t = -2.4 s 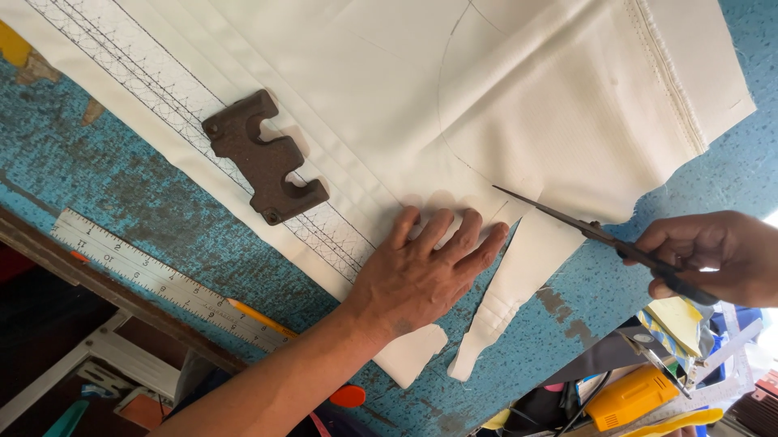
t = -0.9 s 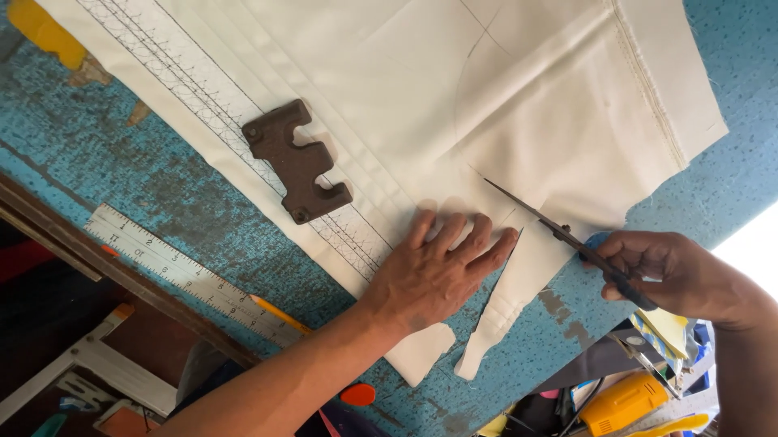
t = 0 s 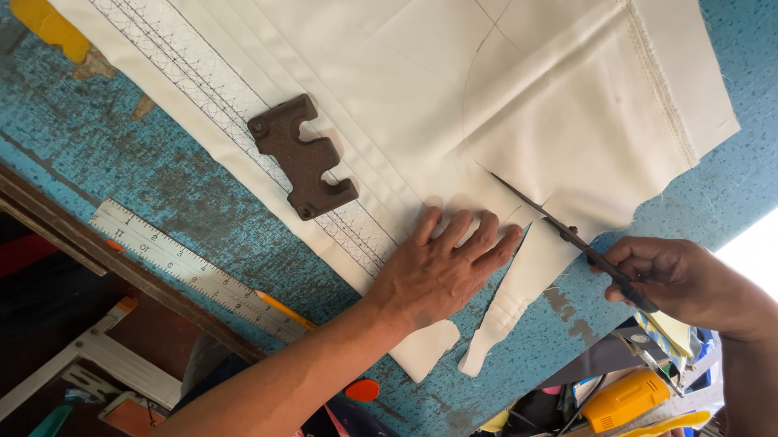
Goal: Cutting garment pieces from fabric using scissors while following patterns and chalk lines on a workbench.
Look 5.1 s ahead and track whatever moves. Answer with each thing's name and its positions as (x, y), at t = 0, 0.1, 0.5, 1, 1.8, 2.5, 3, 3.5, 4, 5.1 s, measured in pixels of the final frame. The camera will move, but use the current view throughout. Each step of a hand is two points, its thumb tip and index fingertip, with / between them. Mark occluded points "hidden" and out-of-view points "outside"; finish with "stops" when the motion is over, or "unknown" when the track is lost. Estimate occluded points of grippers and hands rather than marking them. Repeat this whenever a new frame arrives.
large tailor's scissors with dark blue handles: (569, 234) (568, 236) (552, 227) (540, 229) (513, 235) (487, 231) (467, 227) (450, 216) (449, 200) (429, 144)
left hand: (490, 260)/(513, 228) (489, 260)/(513, 228) (489, 264)/(515, 227) (426, 203)/(441, 149) (428, 212)/(450, 133) (426, 212)/(450, 126) (425, 211)/(447, 123) (420, 183)/(451, 101) (422, 76)/(450, 32) (418, 65)/(457, 13)
right hand: (612, 290)/(594, 277) (610, 291)/(591, 277) (588, 287)/(577, 274) (573, 286)/(557, 272) (530, 299)/(522, 279) (486, 300)/(491, 293) (453, 295)/(459, 285) (428, 281)/(432, 270) (418, 267)/(425, 261) (377, 191)/(387, 201)

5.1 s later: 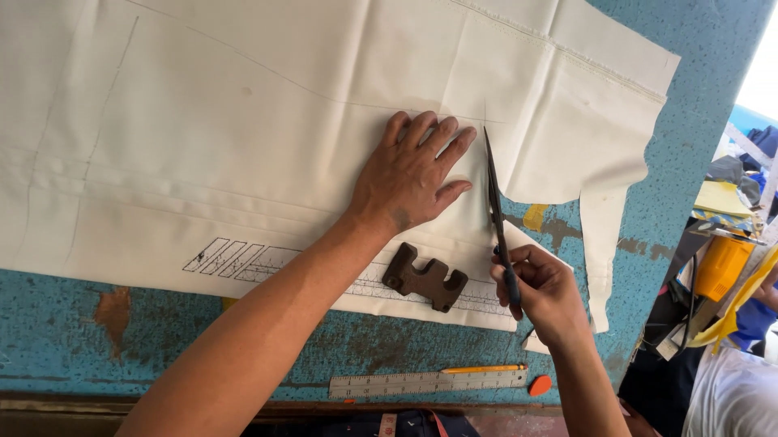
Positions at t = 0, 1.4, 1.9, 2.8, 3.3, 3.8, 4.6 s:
large tailor's scissors with dark blue handles: (497, 216) (485, 204) (477, 181) (468, 177) (504, 180) (543, 137) (552, 105)
left hand: (466, 182)/(468, 136) (462, 182)/(464, 130) (462, 180)/(463, 126) (458, 168)/(464, 124) (464, 167)/(465, 122) (483, 177)/(485, 138) (490, 180)/(489, 140)
right hand: (490, 269)/(494, 266) (478, 256)/(481, 253) (461, 227)/(463, 229) (457, 219)/(455, 227) (522, 212)/(509, 215) (589, 172)/(575, 175) (611, 136)/(589, 120)

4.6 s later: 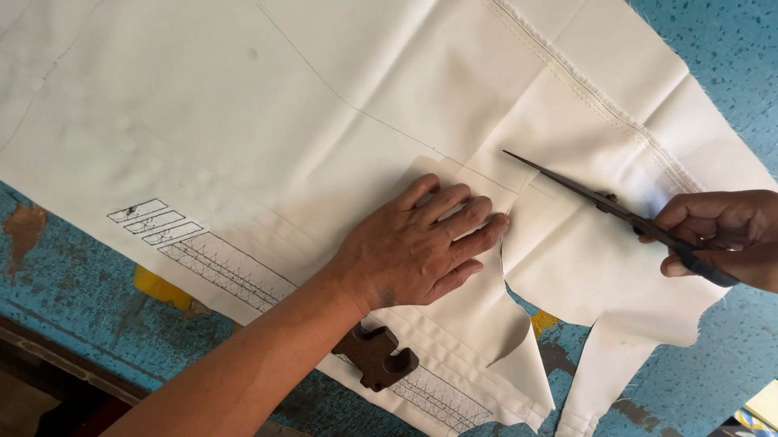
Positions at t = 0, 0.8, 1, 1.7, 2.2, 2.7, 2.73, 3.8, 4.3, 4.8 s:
large tailor's scissors with dark blue handles: (609, 205) (590, 196) (586, 190) (559, 174) (530, 166) (498, 151) (496, 149) (441, 126) (415, 115) (388, 90)
left hand: (483, 264)/(501, 218) (478, 268)/(497, 220) (478, 267)/(495, 221) (477, 269)/(495, 221) (473, 269)/(491, 225) (471, 269)/(489, 228) (472, 268)/(488, 228) (301, 177)/(310, 97) (297, 174)/(304, 93) (281, 161)/(287, 74)
right hand: (664, 273)/(646, 241) (651, 264)/(632, 229) (644, 258)/(627, 224) (613, 243)/(596, 218) (576, 232)/(562, 205) (543, 218)/(537, 194) (539, 216)/(534, 195) (470, 201)/(473, 187) (450, 184)/(448, 176) (430, 161)/(422, 157)

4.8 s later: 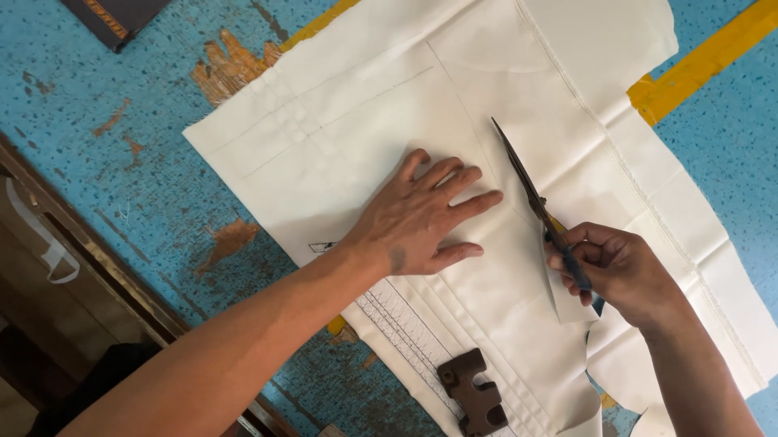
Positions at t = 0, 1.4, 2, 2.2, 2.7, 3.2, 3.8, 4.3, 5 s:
large tailor's scissors with dark blue handles: (537, 204) (504, 127) (492, 93) (483, 69) (465, 40) (454, 21) outside outside (180, 360)
large white fabric offcut with a stitched seam: (632, 212) (632, 212) (632, 212) (632, 212) (632, 212) (632, 212) (598, 228) (660, 352) hidden
left hand: (480, 244)/(496, 186) (442, 155)/(436, 94) (440, 156)/(436, 96) (440, 155)/(436, 95) (441, 155)/(437, 95) (439, 156)/(436, 94) (645, 183)/(585, 108) outside/(764, 303) (79, 126)/(114, 101)
right hand: (561, 262)/(555, 258) (521, 185)/(530, 185) (509, 147)/(524, 150) (503, 125)/(516, 129) (485, 92)/(501, 100) (467, 76)/(485, 80) outside outside (144, 421)/(162, 423)

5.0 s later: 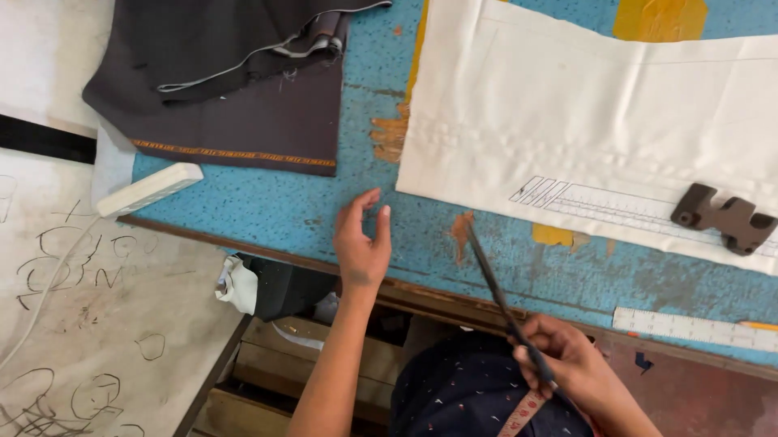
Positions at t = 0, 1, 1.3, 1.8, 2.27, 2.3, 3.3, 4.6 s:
large tailor's scissors with dark blue handles: (504, 310) (412, 257) (398, 245) (395, 241) (393, 236) (393, 235) (402, 228) (413, 176)
left hand: (388, 208)/(382, 189) (396, 190)/(396, 180) (394, 188)/(393, 183) (394, 189)/(395, 182) (392, 187)/(395, 181) (393, 187)/(395, 181) (388, 178)/(390, 179) (385, 173)/(383, 174)
right hand: (518, 348)/(526, 348) (400, 289)/(405, 294) (379, 275)/(383, 280) (375, 273)/(381, 281) (375, 268)/(379, 276) (374, 267)/(380, 275) (382, 261)/(386, 265) (394, 210)/(397, 214)

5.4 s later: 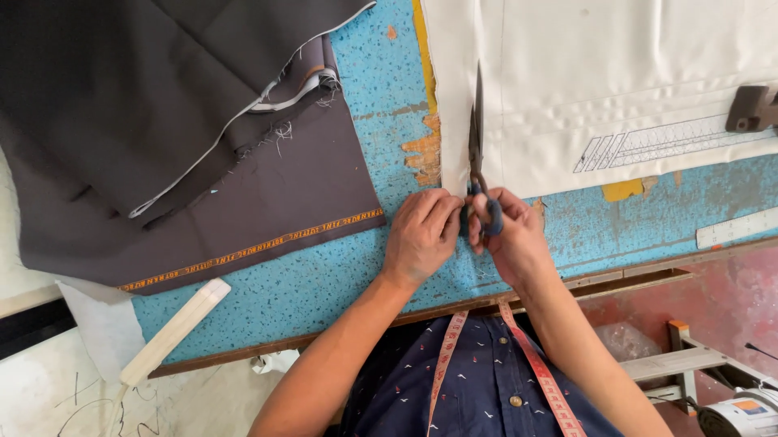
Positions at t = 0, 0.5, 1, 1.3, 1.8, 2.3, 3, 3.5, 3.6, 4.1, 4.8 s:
large tailor's scissors with dark blue handles: (475, 153) (471, 119) (473, 116) (470, 114) (468, 83) (475, 129) (468, 73) (467, 55) (467, 53) (473, 46) (484, 40)
left hand: (457, 204)/(462, 205) (453, 201)/(457, 207) (453, 198)/(458, 202) (452, 200)/(458, 203) (452, 199)/(459, 203) (446, 57)/(446, 16) (446, 36)/outside (444, 34)/outside (444, 35)/outside (446, 35)/outside (446, 44)/outside
right hand: (473, 197)/(472, 205) (469, 158)/(464, 168) (476, 154)/(465, 165) (470, 150)/(465, 160) (469, 120)/(461, 133) (479, 168)/(471, 177) (464, 117)/(464, 128) (469, 91)/(458, 108) (469, 90)/(458, 108) (473, 89)/(464, 105) (469, 76)/(479, 85)

